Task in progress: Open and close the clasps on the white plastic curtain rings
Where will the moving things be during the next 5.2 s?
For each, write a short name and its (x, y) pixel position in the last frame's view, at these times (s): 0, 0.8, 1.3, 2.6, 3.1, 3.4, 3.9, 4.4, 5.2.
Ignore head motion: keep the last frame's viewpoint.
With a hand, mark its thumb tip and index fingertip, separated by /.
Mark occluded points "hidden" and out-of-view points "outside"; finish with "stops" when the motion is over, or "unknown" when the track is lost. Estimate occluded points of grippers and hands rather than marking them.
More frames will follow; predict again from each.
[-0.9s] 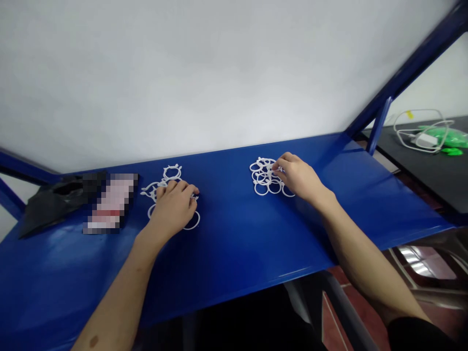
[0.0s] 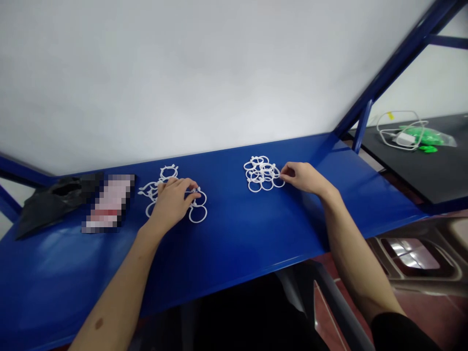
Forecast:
white plastic curtain ring: (198, 198) (198, 196) (197, 195) (212, 193) (213, 198) (217, 200) (255, 167) (259, 168) hidden
white plastic curtain ring: hidden hidden hidden hidden hidden (196, 194) (198, 193) (200, 197) (217, 198)
left hand: (198, 192)/(197, 190) (198, 190)/(196, 187) (198, 188)/(194, 186) (210, 187)/(209, 188) (212, 191)/(215, 195) (214, 196)/(219, 201) (192, 193)/(198, 188) (197, 192)/(199, 191) (212, 194)/(214, 188)
right hand: (282, 176)/(282, 176) (280, 176)/(280, 176) (255, 172)/(253, 172) (214, 209)/(215, 186) (222, 198)/(218, 198) (226, 201)/(221, 203) (257, 161)/(254, 162) (264, 163)/(260, 164) (223, 205)/(220, 204)

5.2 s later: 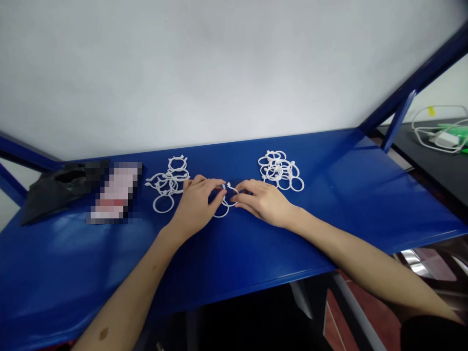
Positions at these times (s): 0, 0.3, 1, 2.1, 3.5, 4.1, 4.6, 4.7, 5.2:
white plastic curtain ring: (230, 196) (234, 195) (236, 196) (269, 166) hidden hidden hidden hidden hidden
white plastic curtain ring: (219, 209) (219, 209) (219, 209) (221, 200) (239, 191) (285, 154) hidden hidden hidden
white plastic curtain ring: hidden hidden hidden hidden hidden (175, 174) (205, 175) (211, 178) (223, 186)
left hand: (224, 190)/(226, 184) (230, 190)/(230, 185) (232, 195)/(236, 187) (218, 192)/(218, 195) (218, 185)/(218, 183) (172, 170)/(170, 171) (195, 170)/(196, 162) (203, 174)/(204, 165) (216, 182)/(216, 171)
right hand: (236, 204)/(233, 203) (240, 196)/(238, 189) (242, 197)/(236, 197) (262, 164)/(259, 164) (241, 192)/(235, 192) (287, 150)/(283, 151) (293, 157)/(290, 158) (291, 157)/(289, 158) (284, 148)/(282, 150)

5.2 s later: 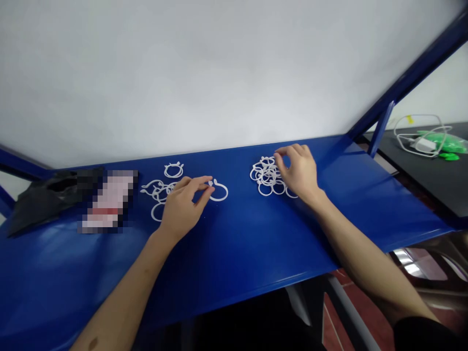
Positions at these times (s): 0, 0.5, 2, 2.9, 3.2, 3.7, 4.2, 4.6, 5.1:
white plastic curtain ring: (219, 192) (233, 199) (289, 168) hidden hidden hidden hidden hidden hidden
white plastic curtain ring: hidden hidden hidden (226, 207) (231, 204) (233, 209) (233, 210) (254, 186) hidden
left hand: (212, 188)/(212, 177) (227, 198)/(226, 193) (206, 187)/(205, 184) (229, 198)/(219, 195) (228, 197)/(224, 199) (227, 202)/(228, 207) (227, 203)/(229, 207) (206, 185)/(205, 175) (183, 183)/(181, 181)
right hand: (277, 155)/(275, 156) (237, 200)/(235, 194) (292, 164)/(288, 164) (234, 210)/(233, 201) (240, 203)/(234, 199) (239, 206)/(238, 210) (240, 209)/(236, 213) (258, 178)/(253, 179) (285, 175)/(281, 180)

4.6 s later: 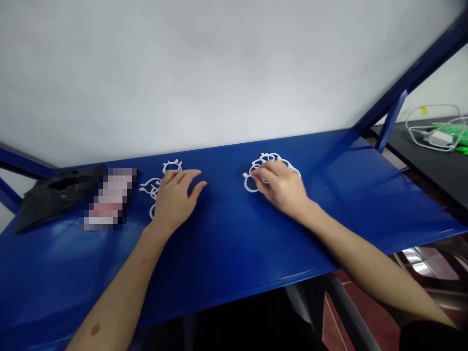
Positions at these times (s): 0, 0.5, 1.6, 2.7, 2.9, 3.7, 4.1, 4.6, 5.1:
white plastic curtain ring: (174, 172) (176, 175) (228, 198) (240, 195) (275, 170) hidden hidden hidden hidden
white plastic curtain ring: hidden hidden (170, 181) (170, 181) (174, 181) (187, 179) (229, 192) (230, 202) (238, 200)
left hand: (203, 182)/(203, 173) (181, 181)/(180, 179) (231, 205)/(229, 208) (214, 187)/(213, 185) (189, 181)/(183, 178) (192, 182)/(191, 184) (228, 203)/(232, 204) (226, 196)/(227, 197) (228, 197)/(229, 194)
right hand: (255, 176)/(251, 176) (285, 172)/(281, 177) (237, 199)/(235, 193) (243, 189)/(237, 189) (272, 163)/(268, 164) (269, 182)/(268, 183) (237, 199)/(236, 189) (236, 198)/(235, 200) (241, 194)/(237, 194)

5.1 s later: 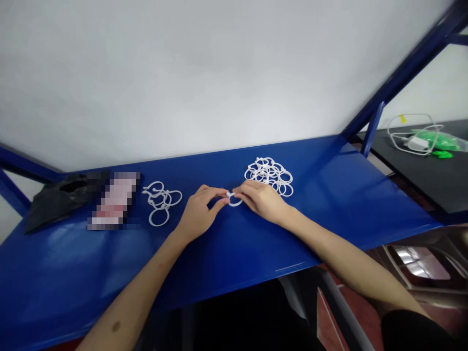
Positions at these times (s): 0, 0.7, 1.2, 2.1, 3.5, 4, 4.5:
white plastic curtain ring: (235, 199) (283, 178) hidden hidden hidden hidden hidden
white plastic curtain ring: (173, 198) (173, 198) (173, 198) (174, 201) (225, 209) (228, 214) (267, 175)
left hand: (226, 198)/(227, 195) (163, 181)/(166, 177) (156, 188)/(161, 184) (178, 193)/(176, 189) (217, 201)/(222, 209) (219, 204)/(226, 214) (184, 192)/(173, 192)
right hand: (237, 195)/(234, 195) (280, 177)/(281, 180) (280, 168)/(284, 167) (236, 203)/(230, 192) (231, 207)/(225, 205) (232, 213)/(226, 213) (264, 173)/(261, 173)

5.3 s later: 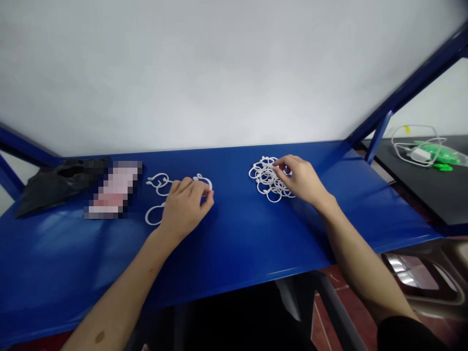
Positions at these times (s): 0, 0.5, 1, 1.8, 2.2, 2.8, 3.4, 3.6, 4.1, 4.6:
white plastic curtain ring: (203, 185) (233, 195) (230, 206) (275, 168) hidden hidden hidden hidden hidden hidden
white plastic curtain ring: (165, 188) (165, 188) (165, 188) (173, 187) (175, 187) (223, 215) (253, 248) (245, 253) (244, 259) (241, 256)
left hand: (210, 191)/(208, 195) (230, 202)/(229, 200) (224, 199)/(226, 205) (177, 183)/(168, 179) (182, 185)/(180, 186) (226, 209)/(224, 211) (246, 225)/(245, 222) (235, 217)/(235, 212) (233, 217)/(237, 218) (232, 214)/(235, 213)
right hand: (274, 168)/(273, 168) (240, 197)/(237, 189) (238, 206)/(231, 206) (271, 166)/(270, 166) (285, 164)/(284, 164) (298, 172)/(293, 165) (246, 213)/(242, 209) (245, 217)/(241, 210) (243, 218)/(245, 220) (242, 215)/(242, 216)

